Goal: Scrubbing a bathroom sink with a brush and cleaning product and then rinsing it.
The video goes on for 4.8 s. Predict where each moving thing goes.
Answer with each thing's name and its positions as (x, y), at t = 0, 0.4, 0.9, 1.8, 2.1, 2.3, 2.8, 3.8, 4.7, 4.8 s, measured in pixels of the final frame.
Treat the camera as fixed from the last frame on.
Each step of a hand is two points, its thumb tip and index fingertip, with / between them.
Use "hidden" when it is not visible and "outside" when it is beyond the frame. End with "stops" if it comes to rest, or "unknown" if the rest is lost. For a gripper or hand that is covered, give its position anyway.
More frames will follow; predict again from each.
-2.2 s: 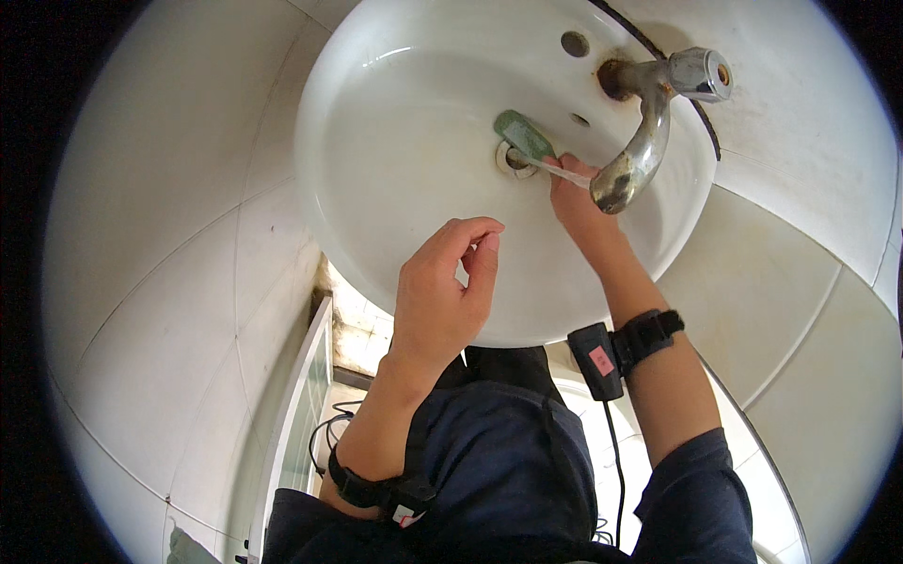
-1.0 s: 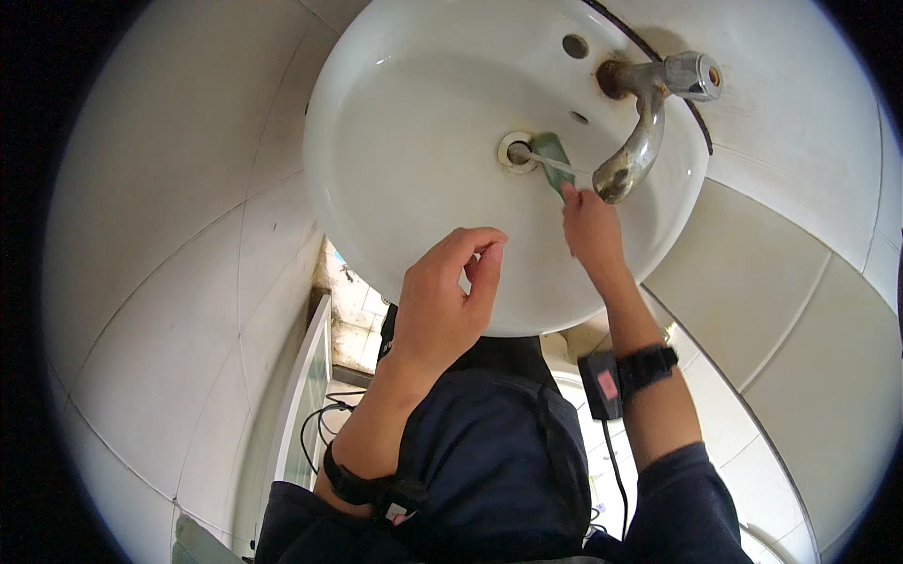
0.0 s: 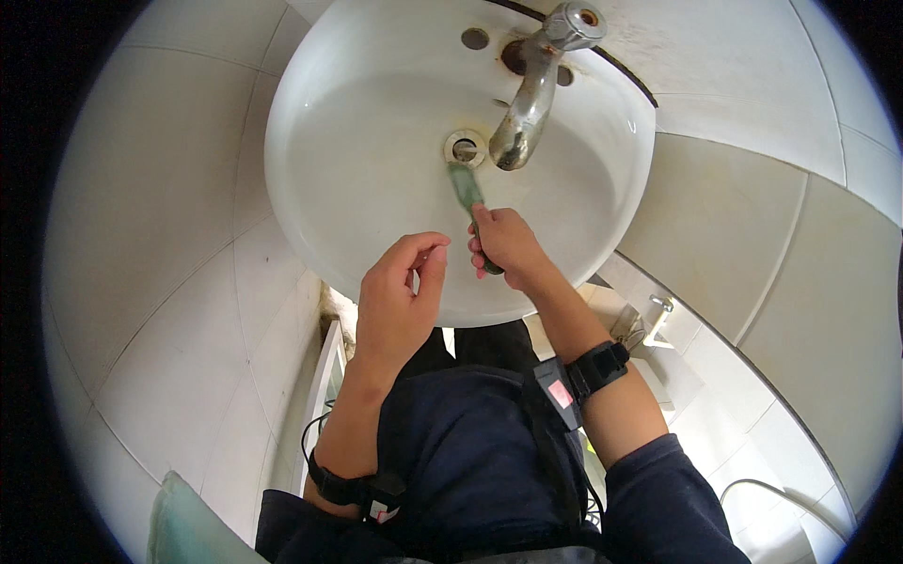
green scrub brush: (476, 210) (491, 209) (490, 200) (504, 192) (539, 244) (547, 264) (561, 272) (627, 313) (618, 308) (615, 312)
left hand: (443, 246)/(445, 238) (434, 246)/(437, 236) (438, 240)/(438, 233) (447, 188)/(446, 176) (450, 166)/(450, 155) (450, 164)/(454, 144) (446, 166)/(445, 149) (459, 110)/(466, 123) (577, 30)/(505, 11) (572, 26)/(502, 9)
right hand: (484, 200)/(482, 228) (495, 207)/(487, 241) (484, 198)/(482, 228) (509, 192)/(503, 231) (544, 245)/(537, 276) (553, 264)/(543, 293) (568, 274)/(553, 302) (632, 320)/(615, 340) (623, 315)/(607, 333) (620, 316)/(604, 334)

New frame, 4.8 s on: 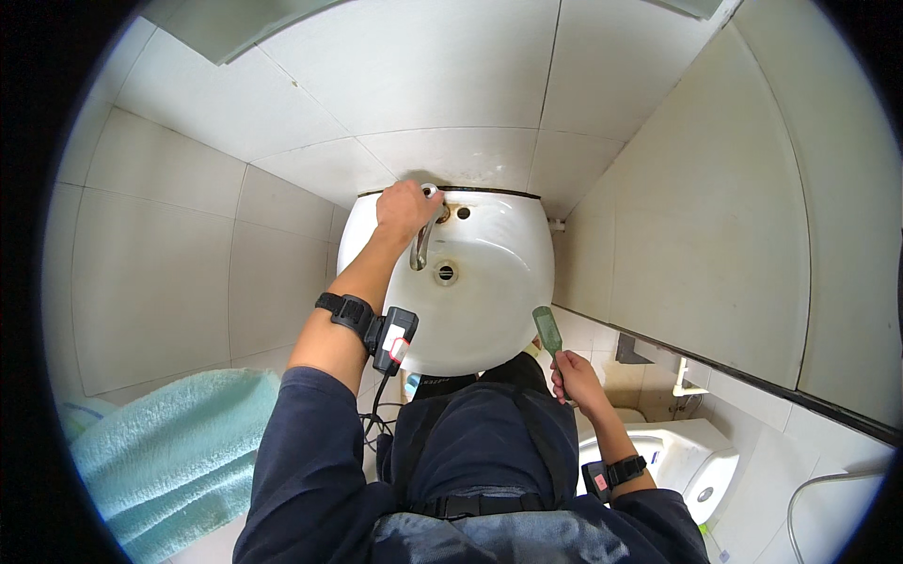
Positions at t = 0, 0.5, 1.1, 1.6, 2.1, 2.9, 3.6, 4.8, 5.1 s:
green scrub brush: (553, 347) (560, 353) (565, 364) (559, 365) (559, 373) (566, 381) (560, 383) (527, 339) (538, 344)
left hand: (441, 193)/(413, 199) (414, 261)/(411, 267) (467, 293)/(450, 271) (465, 290)/(448, 268) (430, 288)/(409, 266) (452, 287)/(429, 268) (469, 293)/(454, 269) (380, 284)/(382, 277) (401, 253)/(396, 244)
right hand: (557, 349)/(552, 366) (563, 357)/(556, 374) (568, 368)/(561, 385) (562, 367)/(556, 384) (564, 374)/(559, 391) (569, 382)/(564, 398) (563, 385)/(560, 401) (532, 344)/(531, 359) (543, 347)/(541, 362)

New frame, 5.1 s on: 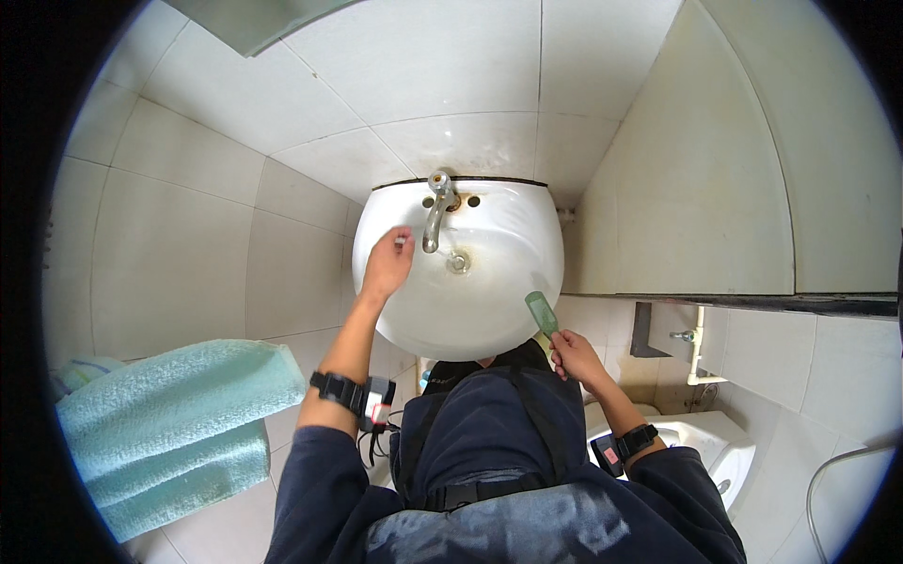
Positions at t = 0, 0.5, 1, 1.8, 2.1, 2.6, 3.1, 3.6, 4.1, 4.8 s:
green scrub brush: (549, 327) (568, 346) (559, 341) (559, 341) (554, 343) (554, 342) (525, 287) (495, 321) (533, 267) (523, 260)
left hand: (414, 240)/(410, 232) (440, 189)/(435, 174) (443, 185)/(433, 175) (451, 177)/(426, 179) (453, 180)/(420, 181) (454, 181)/(421, 183) (455, 182)/(427, 190) (461, 182)/(435, 189) (463, 184)/(439, 189) (459, 181)/(443, 189)
right hand: (554, 331)/(552, 345) (571, 349)/(566, 364) (563, 346)/(559, 361) (562, 347)/(558, 362) (557, 347)/(553, 363) (556, 348)/(552, 362) (528, 296)/(528, 281) (506, 322)/(508, 312) (541, 277)/(531, 265) (535, 266)/(527, 254)

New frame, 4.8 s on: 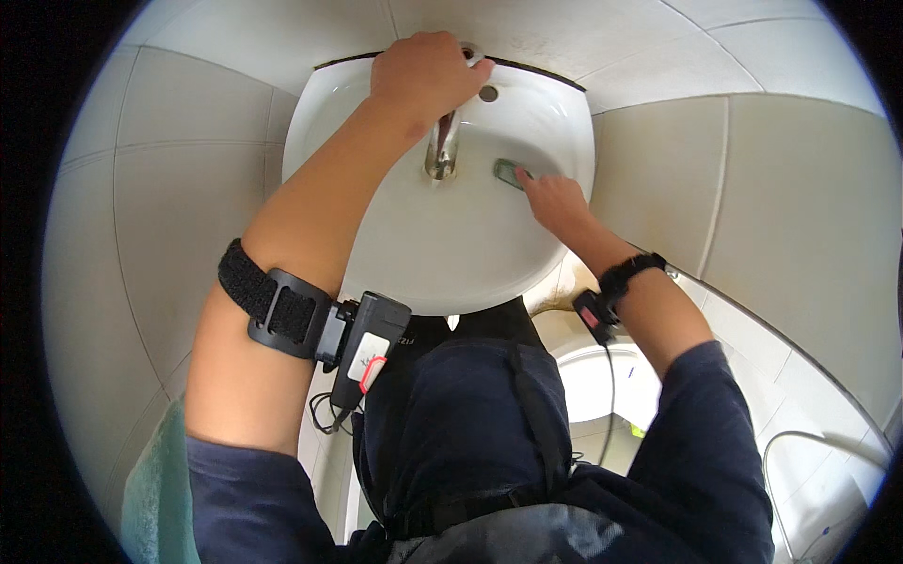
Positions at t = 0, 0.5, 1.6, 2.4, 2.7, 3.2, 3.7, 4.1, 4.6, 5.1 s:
green scrub brush: (522, 179) (501, 182) (416, 262) (455, 202) (419, 201) (463, 165) (453, 161) (509, 202) (443, 207) (564, 246)
left hand: (482, 64)/(444, 71) (487, 68)/(454, 74) (339, 116)/(336, 123) (313, 248)/(318, 244) (311, 256)/(315, 253) (317, 251)/(323, 250) (315, 261)/(323, 260) (318, 260)/(327, 256) (325, 266)/(334, 266) (330, 261)/(340, 259)
right hand: (539, 190)/(528, 171) (521, 204)/(509, 175) (411, 270)/(415, 265) (458, 212)/(453, 189) (429, 214)/(420, 188) (488, 181)/(466, 159) (478, 177)/(470, 173) (511, 214)/(504, 185) (452, 220)/(438, 195) (569, 265)/(554, 233)

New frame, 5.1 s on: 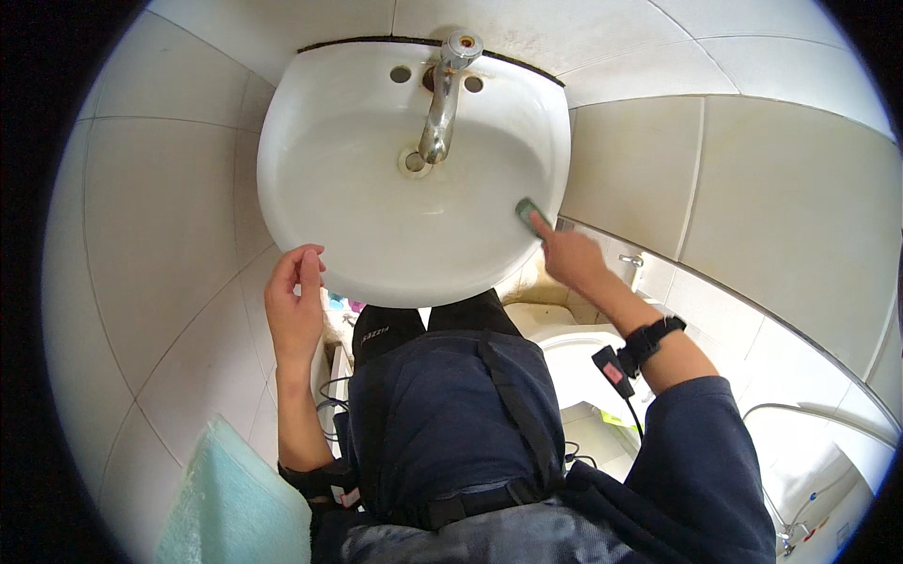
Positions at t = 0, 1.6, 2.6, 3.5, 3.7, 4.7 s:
green scrub brush: (542, 227) hidden hidden (477, 221) (491, 235) (412, 271)
left hand: (312, 251)/(321, 248) (313, 436)/(300, 409) unknown
right hand: (548, 245)/(531, 215) (473, 214)/(465, 203) (478, 228)/(462, 209) (473, 231)/(465, 205) (483, 249)/(480, 238) (408, 283)/(386, 285)

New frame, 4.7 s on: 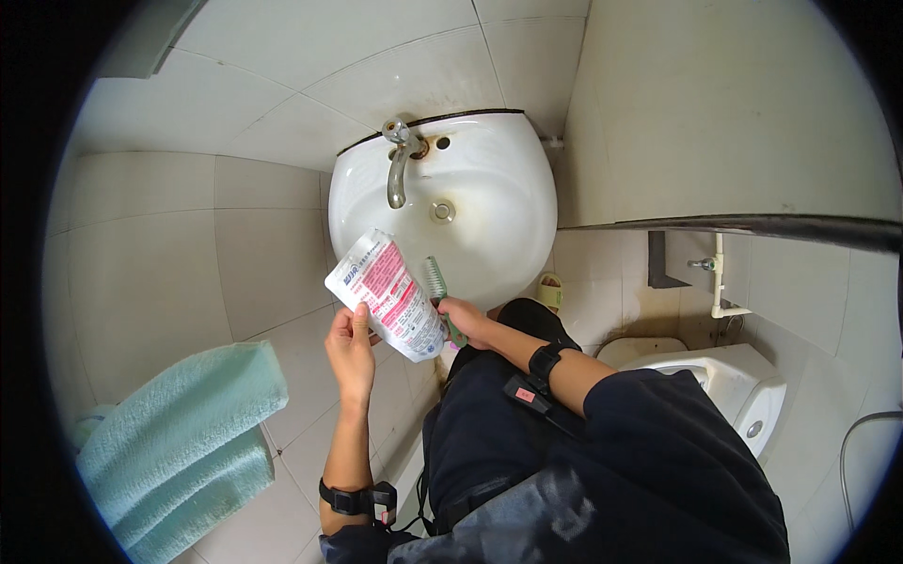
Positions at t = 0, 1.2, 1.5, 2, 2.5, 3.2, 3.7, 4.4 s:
green scrub brush: (442, 296) (436, 307) (434, 308) (440, 308) (443, 309) (452, 281) (487, 244) (506, 219)
white and pink cleaner pouch: (391, 296) (391, 293) (388, 295) (394, 299) (396, 298) (388, 275) (219, 266) hidden
left hand: (359, 302)/(372, 314) (362, 282)/(371, 296) (356, 281)/(367, 295) (360, 283)/(370, 297) (361, 276)/(370, 291) (353, 290)/(364, 301) (180, 327)/(193, 325) unknown
right hand: (436, 304)/(424, 308) (429, 313)/(418, 325) (428, 311)/(418, 324) (432, 313)/(423, 328) (435, 315)/(425, 328) (444, 287)/(433, 293) (484, 257)/(477, 259) (505, 246)/(496, 250)

